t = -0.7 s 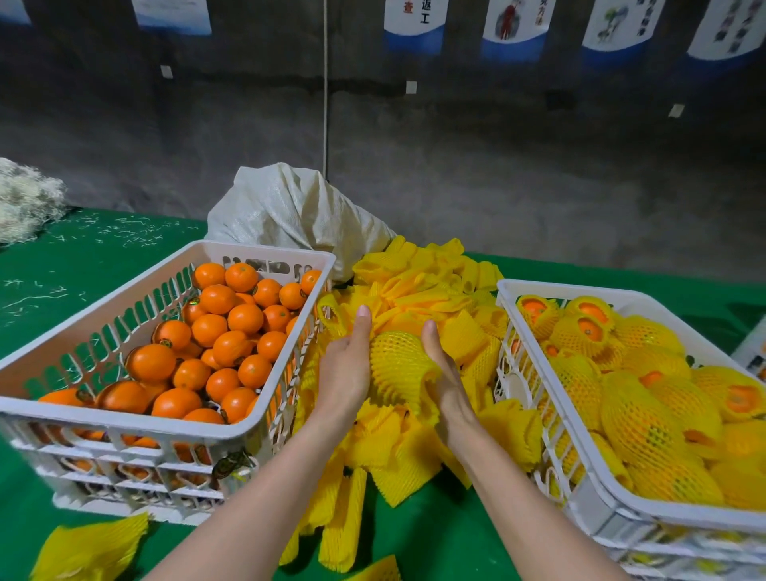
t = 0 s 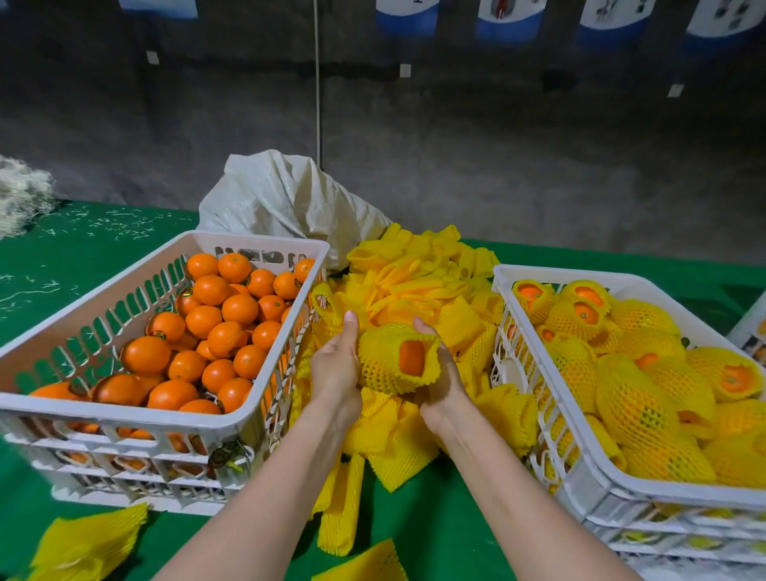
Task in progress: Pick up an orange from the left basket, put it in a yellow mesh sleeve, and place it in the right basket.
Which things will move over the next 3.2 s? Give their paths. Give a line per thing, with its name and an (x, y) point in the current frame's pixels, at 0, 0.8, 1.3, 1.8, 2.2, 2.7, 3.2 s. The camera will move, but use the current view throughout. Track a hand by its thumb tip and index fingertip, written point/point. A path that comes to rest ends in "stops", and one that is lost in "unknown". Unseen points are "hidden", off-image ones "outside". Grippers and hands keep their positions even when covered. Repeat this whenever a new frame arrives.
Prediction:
orange in yellow mesh sleeve: (397, 358) (409, 358) (397, 353) (407, 370) (408, 372) (462, 385) (628, 370)
left hand: (358, 312)/(372, 328) (382, 309)/(400, 331) (371, 313)/(404, 336) (401, 322)/(401, 338) (400, 312)/(404, 329) (450, 315)/(469, 334) (588, 300)/(607, 323)
right hand: (412, 323)/(400, 322) (417, 321)/(394, 328) (424, 321)/(412, 328) (429, 316)/(418, 338) (439, 333)/(422, 327) (478, 354)/(447, 343) (669, 352)/(621, 334)

